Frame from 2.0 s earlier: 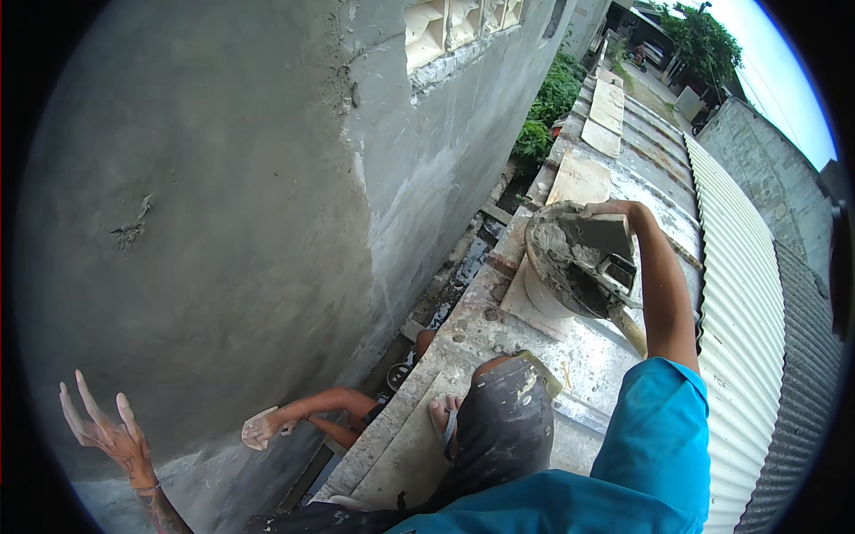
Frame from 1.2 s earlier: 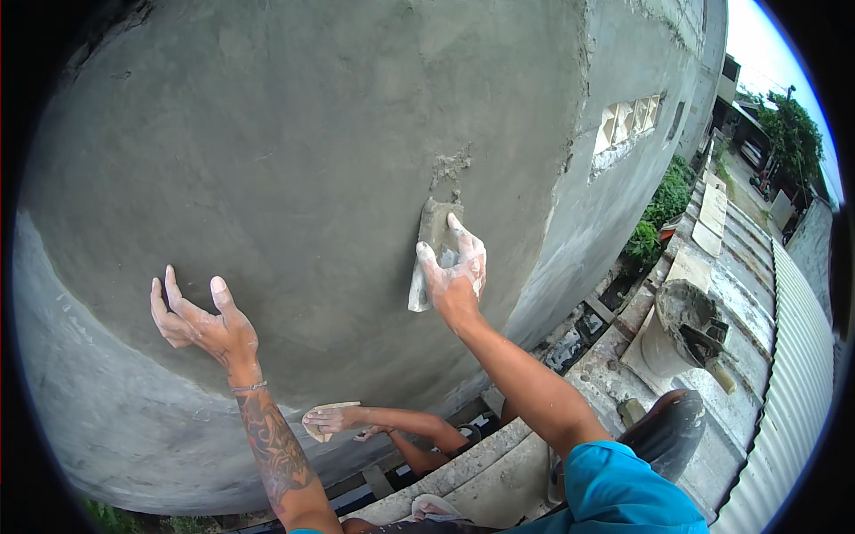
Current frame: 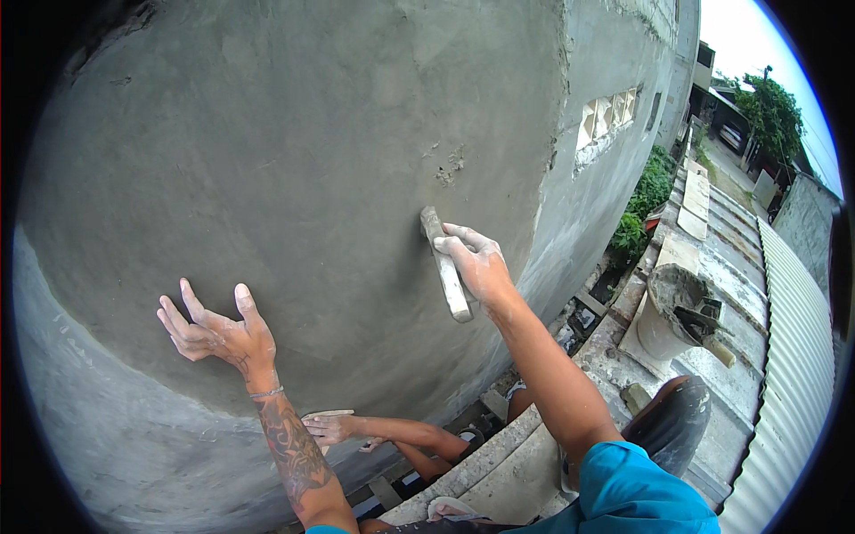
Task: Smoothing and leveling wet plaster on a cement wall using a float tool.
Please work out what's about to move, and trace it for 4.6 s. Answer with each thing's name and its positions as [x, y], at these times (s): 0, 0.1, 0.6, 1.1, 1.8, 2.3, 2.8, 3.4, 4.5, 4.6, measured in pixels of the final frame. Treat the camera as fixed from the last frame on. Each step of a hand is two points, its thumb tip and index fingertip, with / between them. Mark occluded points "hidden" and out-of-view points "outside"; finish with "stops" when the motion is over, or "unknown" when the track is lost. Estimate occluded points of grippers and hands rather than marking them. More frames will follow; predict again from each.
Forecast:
plaster-coated rectangular hand float: [445, 263] [471, 240] [453, 236] [483, 241] [461, 239] [449, 270] [464, 277] [492, 220] [479, 155] [476, 154]
right hand: [447, 234]/[453, 222] [470, 214]/[467, 205] [449, 215]/[471, 204] [472, 230]/[496, 204] [453, 236]/[477, 206] [438, 258]/[457, 224] [461, 254]/[473, 225] [488, 207]/[492, 186] [490, 176]/[460, 142] [491, 174]/[460, 141]

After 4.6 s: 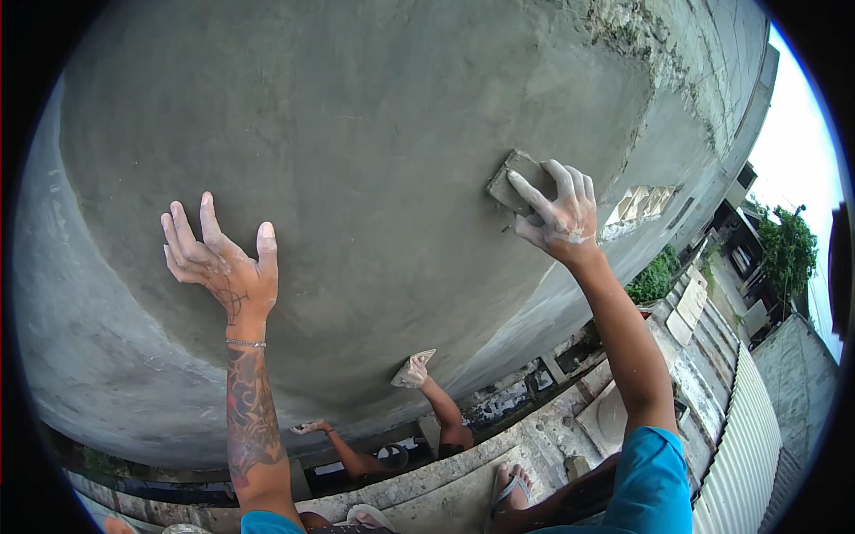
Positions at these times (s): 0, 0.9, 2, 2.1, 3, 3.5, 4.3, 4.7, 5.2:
plaster-coated rectangular hand float: [526, 194] [581, 206] [569, 213] [568, 215] [536, 230] [513, 231] [523, 205] [527, 194] [515, 236]
right hand: [530, 217]/[519, 176] [581, 198]/[603, 179] [570, 207]/[588, 188] [570, 207]/[588, 188] [527, 229]/[550, 198] [499, 236]/[525, 203] [501, 224]/[536, 192] [506, 215]/[543, 186] [499, 241]/[529, 205]

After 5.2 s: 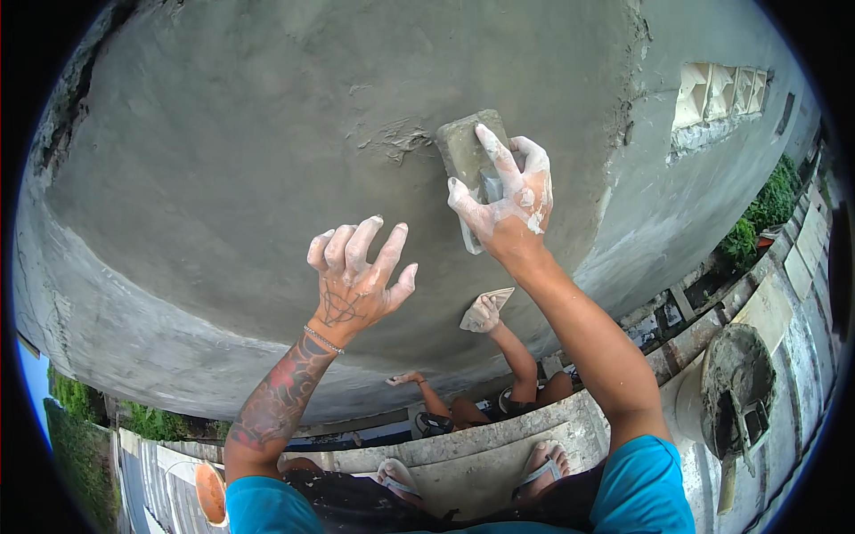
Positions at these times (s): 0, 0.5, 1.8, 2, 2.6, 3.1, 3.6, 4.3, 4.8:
plaster-coated rectangular hand float: [474, 176] [490, 227] [424, 272] [489, 229] [744, 373] [728, 374] [698, 300] [486, 187] [437, 179]
left hand: [406, 263]/[400, 228] [280, 241]/[247, 227] [263, 264]/[238, 266] [275, 263]/[257, 271] [304, 270]/[298, 263] [340, 270]/[338, 260] [313, 270]/[302, 260] [252, 278]/[237, 270] [257, 275]/[244, 267]
right hand: [456, 187]/[481, 130] [469, 223]/[499, 174] [409, 253]/[441, 215] [475, 210]/[502, 175] [738, 374]/[749, 371] [718, 380]/[730, 372] [697, 295]/[690, 257] [478, 167]/[519, 149] [418, 170]/[471, 129]

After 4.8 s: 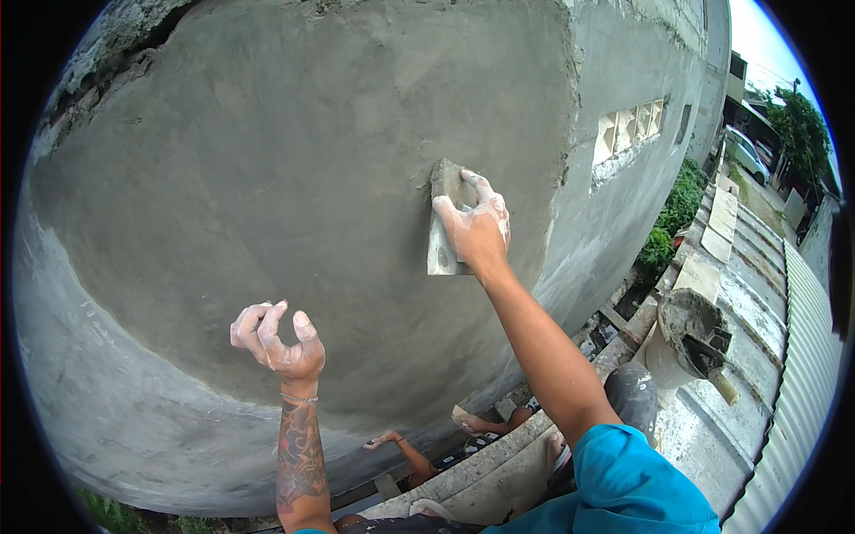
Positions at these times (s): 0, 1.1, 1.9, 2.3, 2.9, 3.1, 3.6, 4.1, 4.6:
plaster-coated rectangular hand float: [449, 220] [447, 264] [445, 260] [466, 237] [448, 201] [487, 189] [488, 212] [478, 245] [477, 226]
left hand: [297, 313]/[283, 304] [303, 311]/[288, 303] [308, 309]/[294, 299] [313, 309]/[301, 298] [328, 307]/[314, 298] [328, 305]/[315, 295] [329, 308]/[317, 299] [314, 312]/[301, 302] [315, 313]/[302, 303]
right hand: [440, 213]/[469, 183] [430, 247]/[450, 213] [430, 236]/[452, 201] [449, 219]/[464, 188] [434, 189]/[458, 160] [467, 174]/[487, 151] [485, 193]/[495, 179] [479, 222]/[475, 207] [468, 213]/[487, 198]

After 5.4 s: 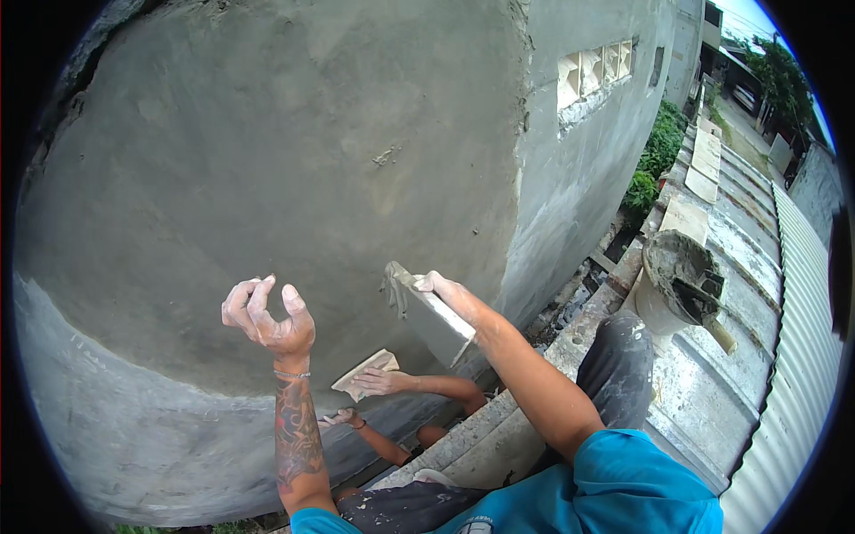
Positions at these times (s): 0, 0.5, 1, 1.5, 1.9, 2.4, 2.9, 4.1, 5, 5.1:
plaster-coated rectangular hand float: [427, 315] [704, 224] [695, 243] [735, 244] [666, 202] [501, 249] [489, 265] [454, 274] [417, 201] [411, 226]
left hand: [286, 288]/[271, 278] [304, 292]/[295, 283] [404, 355]/[405, 347] [439, 402]/[439, 391] [430, 417]/[418, 412] [374, 466]/[367, 458] [364, 455]/[356, 446] [365, 451]/[359, 441] [396, 458]/[389, 449] [395, 458]/[388, 448]
right hand: [419, 281]/[401, 289] [701, 237]/[698, 203] [701, 255]/[693, 236] [727, 240]/[731, 233] [666, 194]/[663, 181] [496, 224]/[492, 233] [481, 245]/[472, 248] [446, 261]/[448, 248] [403, 198]/[418, 165] [396, 215]/[411, 183]

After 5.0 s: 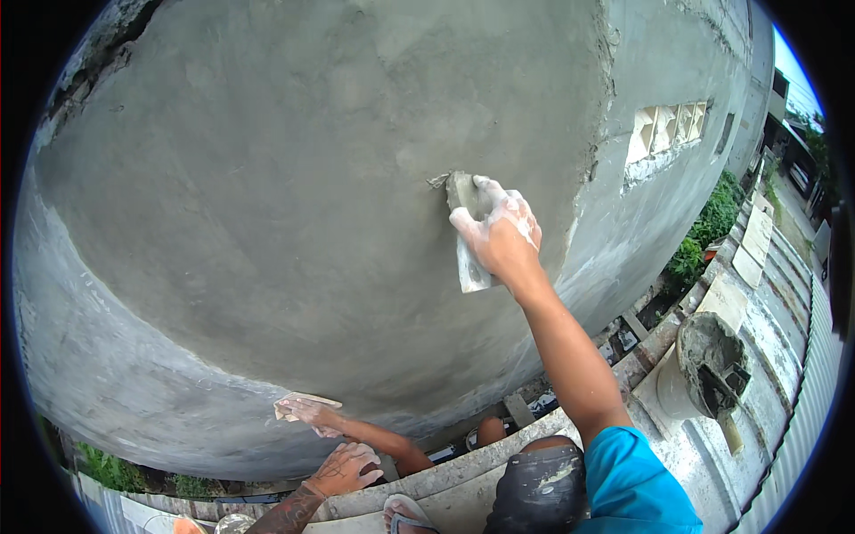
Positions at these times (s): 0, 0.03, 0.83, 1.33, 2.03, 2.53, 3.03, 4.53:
plaster-coated rectangular hand float: [469, 232] [457, 257] [486, 214] [512, 233] [488, 257] [433, 311] [460, 313] [706, 368]
left hand: [378, 476]/[375, 465] [377, 476]/[374, 464] [381, 471]/[378, 459] [384, 466]/[381, 453] [390, 469]/[387, 455] [398, 471]/[396, 458] [409, 483]/[408, 473] [379, 473]/[374, 463]
right hand: [455, 227]/[478, 195] [444, 243]/[467, 211] [470, 195]/[495, 163] [497, 206]/[506, 185] [470, 245]/[485, 212] [417, 299]/[437, 263] [445, 296]/[447, 271] [693, 362]/[710, 359]

